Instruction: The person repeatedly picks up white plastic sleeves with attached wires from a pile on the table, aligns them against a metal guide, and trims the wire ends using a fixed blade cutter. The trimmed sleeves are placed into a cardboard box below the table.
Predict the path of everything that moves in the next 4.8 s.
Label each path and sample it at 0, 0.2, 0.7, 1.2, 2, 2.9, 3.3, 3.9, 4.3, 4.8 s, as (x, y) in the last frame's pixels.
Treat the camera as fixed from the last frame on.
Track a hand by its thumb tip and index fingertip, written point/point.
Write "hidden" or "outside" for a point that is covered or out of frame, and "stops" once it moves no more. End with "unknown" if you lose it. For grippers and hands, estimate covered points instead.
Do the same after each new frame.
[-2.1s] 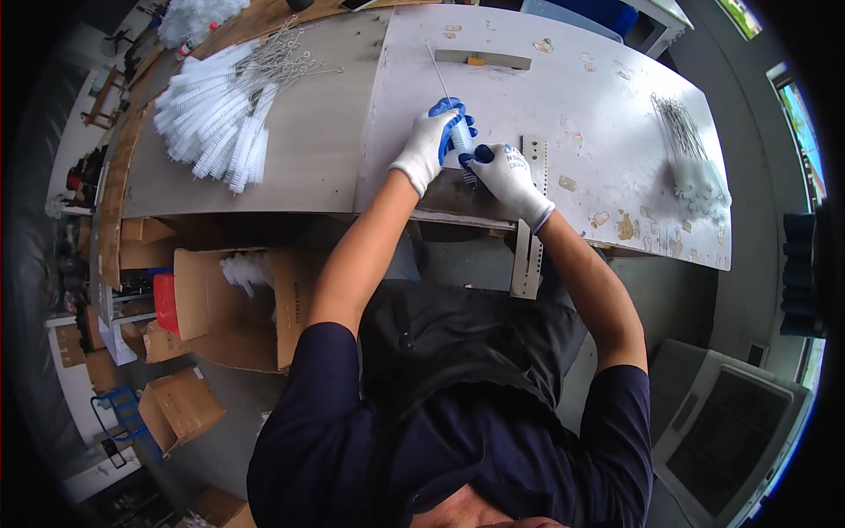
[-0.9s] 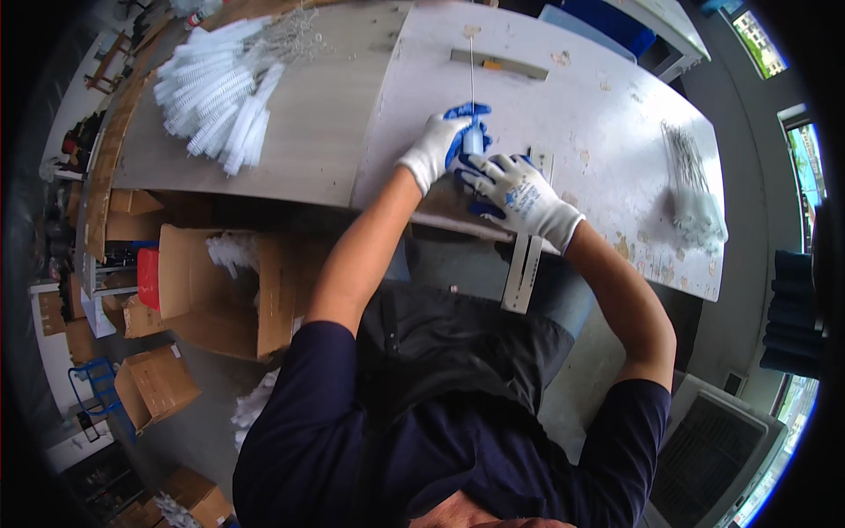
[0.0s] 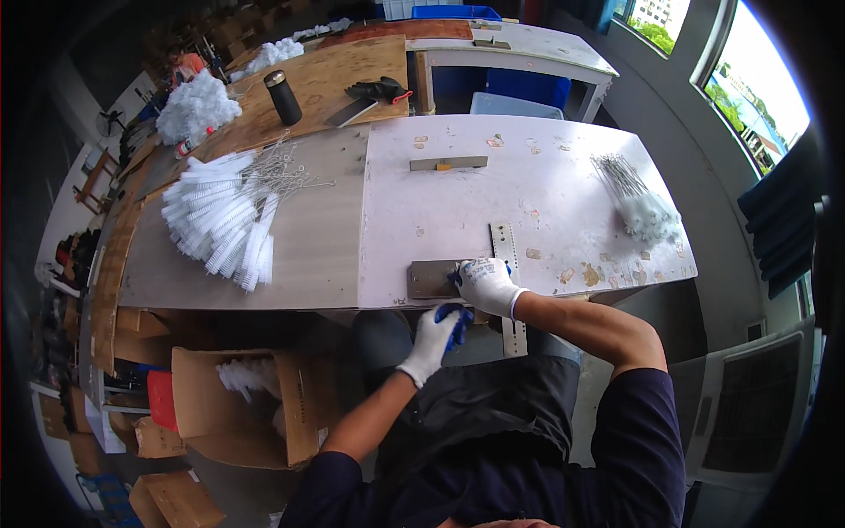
white bristle brush with wire handle: (461, 313) (493, 324) (445, 307) (437, 302) (422, 269) (434, 245) (440, 244) (428, 244) (435, 238) (562, 200)
white bristle brush with wire handle: hidden hidden hidden hidden hidden hidden hidden (259, 223) (325, 260) (386, 231)
left hand: (457, 303)/(464, 305) (474, 301)/(491, 306) (439, 306)/(447, 313) (429, 304)/(434, 317) (397, 240)/(399, 233) (414, 220)/(414, 223) (262, 236)/(247, 232) (269, 236)/(253, 221) (331, 257)/(330, 256) (397, 232)/(389, 224)
right hand: (458, 279)/(468, 279) (453, 272)/(466, 280) (457, 297)/(470, 284) (465, 293)/(466, 277) (454, 290)/(462, 275) (454, 282)/(465, 268) (460, 283)/(466, 263) (454, 281)/(462, 267) (454, 276)/(463, 265) (568, 236)/(580, 238)

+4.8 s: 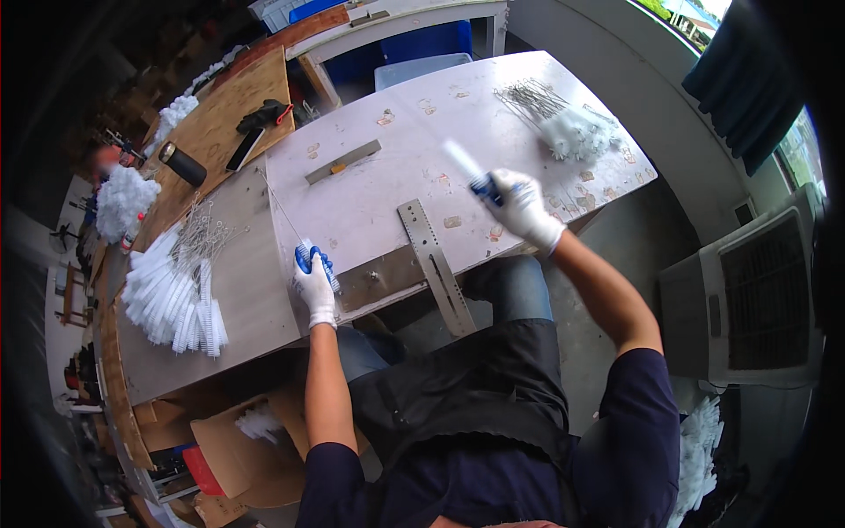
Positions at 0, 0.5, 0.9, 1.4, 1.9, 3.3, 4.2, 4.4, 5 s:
white bristle brush with wire handle: (458, 157) (582, 113) hidden hidden hidden hidden hidden hidden hidden
white bristle brush with wire handle: (308, 253) (307, 254) (322, 254) (340, 237) (356, 239) (388, 312) (373, 303) (369, 304) (331, 284)
left hand: (316, 251)/(309, 245) (316, 256)/(308, 250) (313, 246)/(318, 236) (335, 228)/(339, 215) (350, 219)/(356, 210) (386, 309)/(392, 303) (366, 316)/(376, 328) (354, 323)/(360, 324) (307, 277)/(308, 264)
right hand: (478, 193)/(493, 190) (591, 123)/(602, 108) (430, 220)/(438, 213) (357, 256)/(370, 257) (376, 250)/(382, 247) (394, 278)/(396, 272) (393, 292)/(396, 267) (395, 289)/(396, 269) (375, 287)/(386, 274)

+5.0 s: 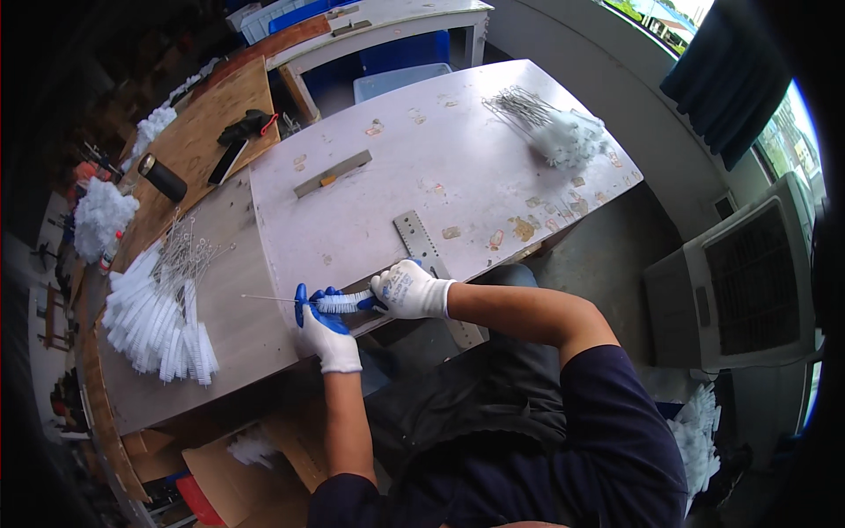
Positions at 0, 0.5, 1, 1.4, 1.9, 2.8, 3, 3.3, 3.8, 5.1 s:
white bristle brush with wire handle: (331, 304) (370, 258) (357, 271) (350, 273) (348, 264) hidden hidden hidden hidden hidden
white bristle brush with wire handle: hidden hidden hidden (192, 309) (292, 313) (290, 311) (322, 284) (336, 252) (352, 248) (360, 265)
left hand: (306, 297)/(306, 283) (361, 231)/(372, 223) (238, 285)/(225, 280) (206, 324)/(202, 317) (287, 283)/(285, 277) (279, 282)/(282, 273) (302, 256)/(308, 245) (329, 230)/(331, 218) (340, 223)/(353, 220) (349, 242)/(355, 236)
right hand: (380, 305)/(389, 291) (381, 309)/(387, 303) (389, 300)/(393, 281) (389, 299)/(386, 278) (381, 286)/(388, 272) (506, 187)/(513, 177) (394, 266)/(404, 260) (360, 278)/(369, 271) (364, 260)/(368, 261) (399, 298)/(399, 293)

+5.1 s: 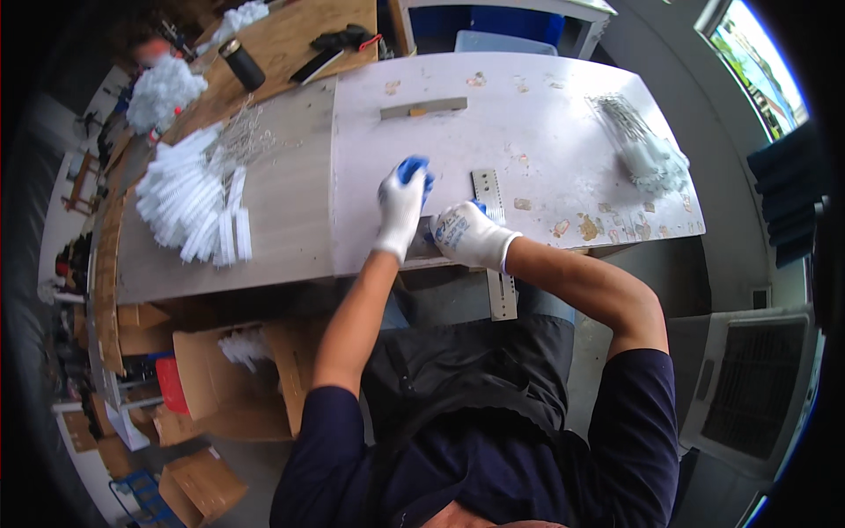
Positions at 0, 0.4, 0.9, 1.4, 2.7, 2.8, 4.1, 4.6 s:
white bristle brush with wire handle: (424, 198) (478, 278) (436, 254) (429, 262) (427, 204) (437, 194) (407, 193) (619, 127)
white bristle brush with wire handle: hidden hidden hidden hidden hidden hidden (254, 182) (369, 219)
left hand: (422, 172)/(428, 169) (455, 257)/(478, 247) (425, 266)/(430, 282) (411, 274)/(414, 290) (414, 170)/(425, 162) (424, 169)/(435, 163) (268, 184)/(269, 160) (369, 184)/(377, 173)
right hand: (450, 242)/(451, 238) (435, 231)/(441, 230) (453, 257)/(466, 227) (456, 261)/(460, 230) (447, 258)/(457, 237) (446, 258)/(454, 236) (431, 233)/(441, 220) (622, 159)/(633, 158)

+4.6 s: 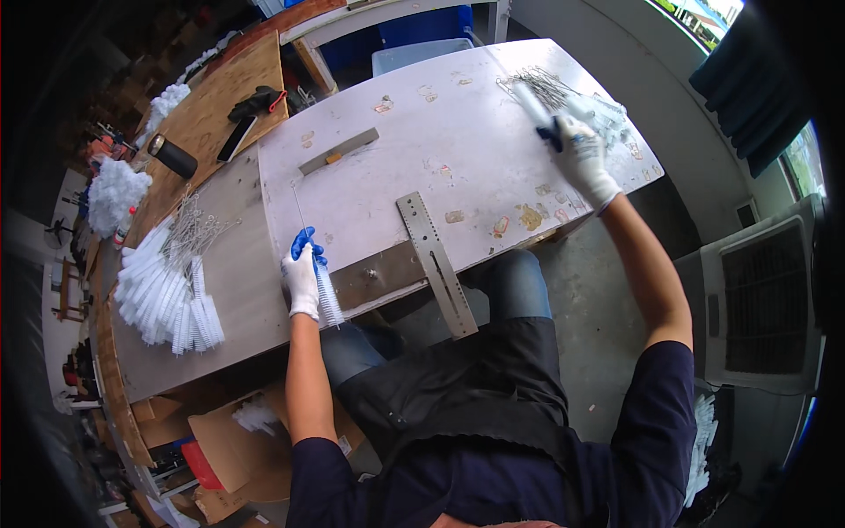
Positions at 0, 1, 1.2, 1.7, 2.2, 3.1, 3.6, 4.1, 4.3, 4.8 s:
white bristle brush with wire handle: (318, 275) (326, 286) (327, 279) (338, 249) (354, 220) (359, 226) (361, 221) (357, 230) (381, 294) (393, 301)
left hand: (309, 242)/(313, 229) (311, 247)/(314, 234) (313, 244)/(317, 232) (310, 224)/(314, 211) (333, 192)/(337, 185) (342, 199)/(351, 188) (350, 197)/(359, 189) (350, 196)/(357, 189) (364, 284)/(371, 279) (382, 308)/(391, 317)
right hand: (543, 135)/(555, 130) (527, 176)/(523, 173) (563, 171)/(562, 167) (392, 256)/(397, 245) (357, 243)/(371, 238) (374, 255)/(370, 236) (388, 261)/(370, 253) (396, 266)/(400, 263) (396, 266)/(401, 262) (388, 278)/(401, 270)

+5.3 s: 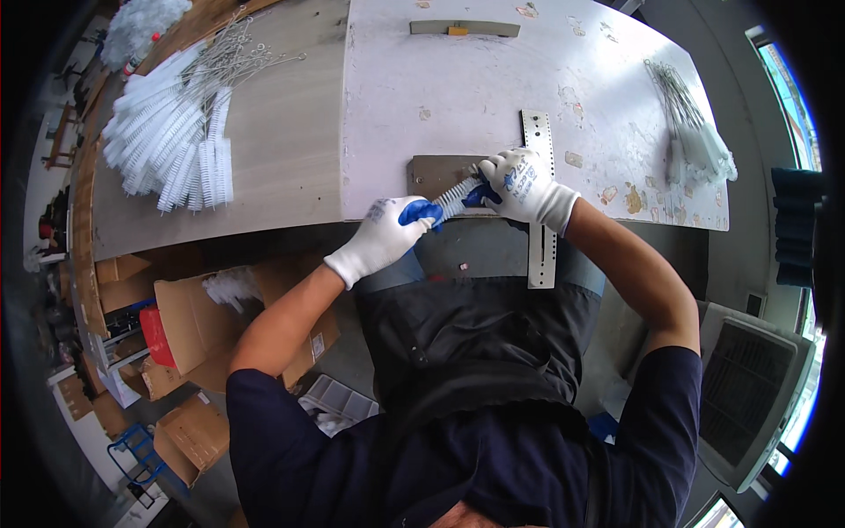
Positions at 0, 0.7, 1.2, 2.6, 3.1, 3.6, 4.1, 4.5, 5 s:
white bristle brush with wire handle: (446, 205) (440, 159) (451, 130) (592, 110) (666, 139) stops
white bristle brush with wire handle: hidden hidden hidden (355, 137) (369, 151) (373, 155) (439, 115) (461, 106) (464, 117)
left hand: (430, 212)/(431, 210) (409, 109)/(422, 102) (441, 88)/(445, 88) (338, 102)/(348, 83) (361, 119)/(368, 104) (364, 117)/(371, 103) (428, 79)/(436, 67) (453, 71)/(462, 64) (459, 80)/(471, 72)
right hand: (483, 195)/(490, 172) (470, 191)/(483, 177) (463, 182)/(480, 170) (580, 135)/(569, 134) (676, 175)/(650, 167) (658, 155)/(640, 159) (465, 150)/(476, 152) (463, 139)/(471, 146) (483, 160)/(488, 139)

